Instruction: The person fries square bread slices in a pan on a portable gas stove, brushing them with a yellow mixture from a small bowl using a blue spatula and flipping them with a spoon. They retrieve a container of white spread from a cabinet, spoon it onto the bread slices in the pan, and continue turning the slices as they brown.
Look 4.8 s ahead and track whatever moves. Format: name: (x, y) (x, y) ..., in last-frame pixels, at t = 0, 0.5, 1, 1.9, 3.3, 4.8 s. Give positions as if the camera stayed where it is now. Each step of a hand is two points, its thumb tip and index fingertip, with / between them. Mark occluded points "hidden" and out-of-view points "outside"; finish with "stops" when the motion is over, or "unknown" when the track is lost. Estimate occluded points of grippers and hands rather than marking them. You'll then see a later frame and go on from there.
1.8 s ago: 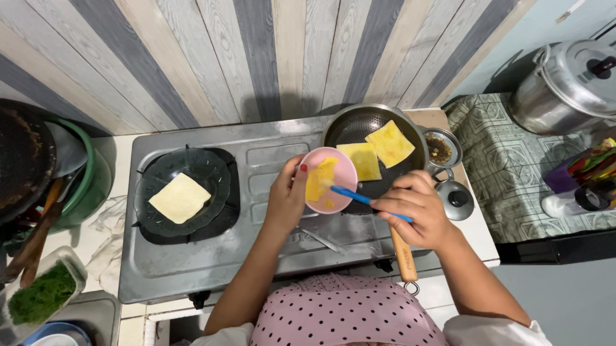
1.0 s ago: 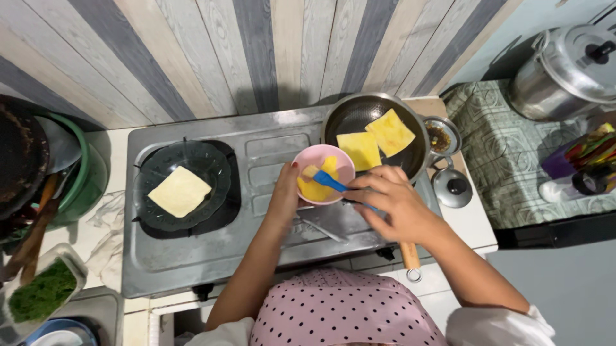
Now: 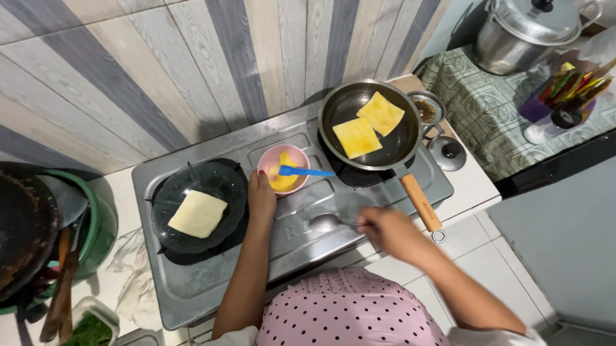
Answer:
metal spoon: (339, 223) (409, 142) (387, 125) (374, 121) (403, 131) (386, 114)
square buttered bread slice: (381, 113) (381, 113) (381, 112) (385, 111) (379, 109) (368, 113)
left hand: (260, 170)/(264, 167) (276, 173)/(254, 164) (278, 172)/(251, 161) (278, 169)/(255, 159) (283, 167)/(265, 155) (293, 171)/(278, 156)
right hand: (362, 231)/(363, 225) (428, 136)/(426, 136) (394, 139)/(392, 132) (402, 129)/(394, 123) (421, 132)/(418, 133) (408, 117)/(406, 118)

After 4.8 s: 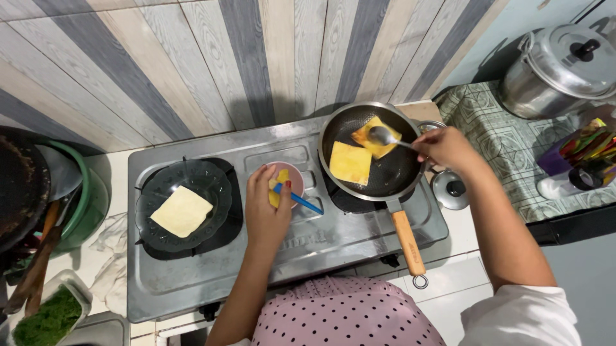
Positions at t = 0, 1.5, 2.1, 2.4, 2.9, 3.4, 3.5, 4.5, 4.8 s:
metal spoon: (395, 140) (385, 147) (380, 180) (369, 167) (371, 180) (307, 236) (307, 235) (325, 224) (325, 224)
square buttered bread slice: (350, 163) (350, 163) (356, 174) (353, 163) (364, 159) stops
left hand: (285, 186)/(273, 167) (279, 184)/(267, 167) (277, 187)/(265, 169) (278, 192)/(266, 174) (262, 193)/(246, 179) (275, 196)/(264, 179) (277, 197)/(268, 181) outside outside
right hand: (418, 147)/(415, 147) (406, 159)/(397, 152) (409, 184)/(402, 179) (399, 177)/(387, 170) (398, 198)/(396, 188) (335, 239)/(332, 234) (333, 237)/(330, 231) outside outside

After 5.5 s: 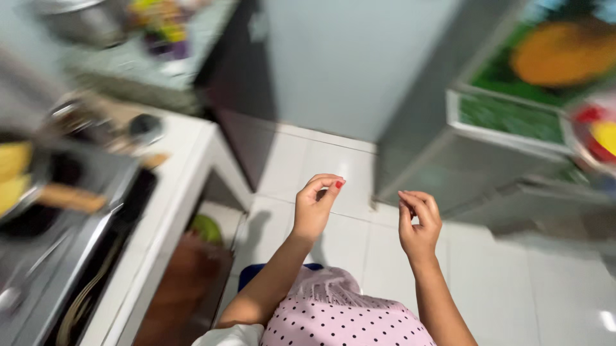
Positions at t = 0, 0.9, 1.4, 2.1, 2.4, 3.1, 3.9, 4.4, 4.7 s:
left hand: (337, 183)/(343, 184) (4, 282)/outside (51, 203)/(54, 198) (58, 194)/(50, 189) (57, 201)/(36, 186) (28, 180)/outside (407, 174)/(400, 146) (598, 132)/(604, 97) outside
right hand: (402, 202)/(400, 194) (80, 248)/(60, 245) (70, 210)/(55, 204) (116, 193)/(106, 187) (125, 193)/(115, 187) (180, 194)/(172, 188) (500, 207)/(501, 198) outside outside

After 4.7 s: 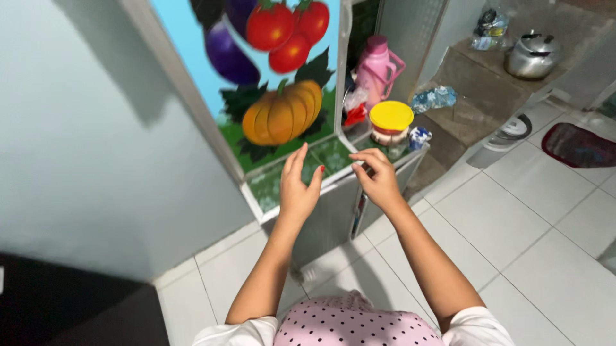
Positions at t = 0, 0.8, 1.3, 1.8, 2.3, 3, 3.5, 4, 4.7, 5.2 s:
cabinet door with vegetable pictures: (265, 62) (284, 64) (228, 109) (145, 154) (145, 154) (145, 154) (145, 154) (184, 231) hidden hidden
round clear plastic container with white contents: hidden hidden hidden hidden hidden (298, 202) (292, 336) outside outside outside
clear round lid with orange rim: hidden hidden hidden hidden hidden (295, 195) (288, 335) outside outside outside
small red plastic spoon: hidden hidden hidden hidden hidden (283, 189) outside outside outside outside
left hand: (322, 168)/(305, 143) (369, 130)/(360, 120) (327, 171)/(312, 161) (260, 245)/(234, 240) (291, 250)/(273, 229) (274, 248)/(278, 230) outside/(262, 327) outside outside outside
right hand: (354, 166)/(352, 156) (352, 140)/(351, 129) (299, 171)/(295, 165) (252, 132)/(257, 119) (269, 132)/(273, 122) (299, 224)/(311, 180) (289, 259)/(252, 276) (268, 265)/(248, 244) unknown

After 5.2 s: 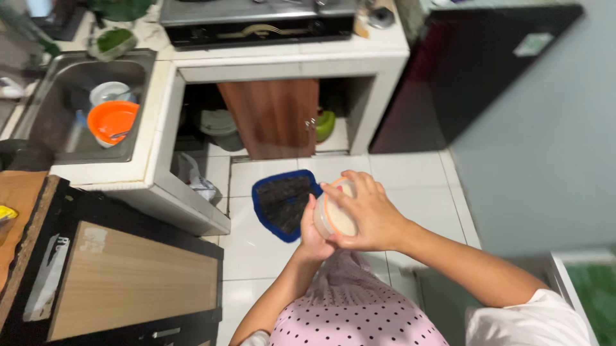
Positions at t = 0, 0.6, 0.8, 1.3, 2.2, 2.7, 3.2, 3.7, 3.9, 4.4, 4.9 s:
round clear plastic container with white contents: (333, 211) (265, 123) (248, 111) (210, 62) (242, 60) (289, 44) (304, 10) outside outside outside outside
clear round lid with orange rim: (342, 208) (269, 113) (251, 98) (211, 50) (233, 34) outside (403, 49) (397, 38) (385, 16) stops
small red plastic spoon: (339, 189) (262, 114) (245, 91) (209, 41) (250, 43) (284, 32) (294, 1) outside outside outside outside
left hand: (309, 195)/(343, 185) (239, 124)/(268, 104) (225, 107)/(251, 92) (191, 46)/(218, 41) (228, 37)/(257, 45) (269, 26)/(298, 32) (276, 1)/outside outside outside outside outside
right hand: (332, 240)/(323, 185) (263, 143)/(247, 91) (243, 119)/(223, 77) (203, 60)/(180, 24) (231, 54)/(209, 11) outside (390, 53)/(420, 40) (393, 31)/(415, 20) outside outside outside

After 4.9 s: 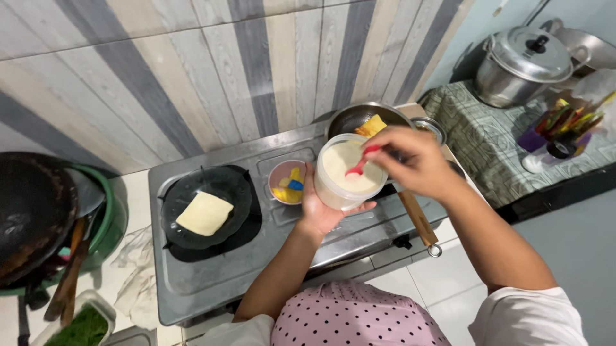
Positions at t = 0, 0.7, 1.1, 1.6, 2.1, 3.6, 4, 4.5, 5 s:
round clear plastic container with white contents: (349, 172) (350, 166) (323, 160) (286, 158) (290, 159) (294, 157) (290, 157) (290, 157) (312, 160)
small red plastic spoon: (363, 161) (386, 138) (386, 123) (384, 130) (368, 129) (379, 123) (376, 136) (369, 127) (376, 126)
left hand: (304, 161)/(350, 156) (303, 157)/(348, 149) (279, 161)/(319, 146) (245, 165)/(278, 144) (249, 165)/(283, 144) (252, 162)/(287, 140) (249, 159)/(285, 139) (249, 160)/(285, 139) (267, 160)/(304, 142)
right hand: (373, 153)/(371, 146) (411, 127)/(413, 123) (415, 117)/(412, 117) (402, 119)/(403, 119) (384, 118)/(386, 118) (392, 113)/(395, 113) (388, 121)/(391, 120) (380, 119)/(383, 117) (406, 115)/(412, 110)

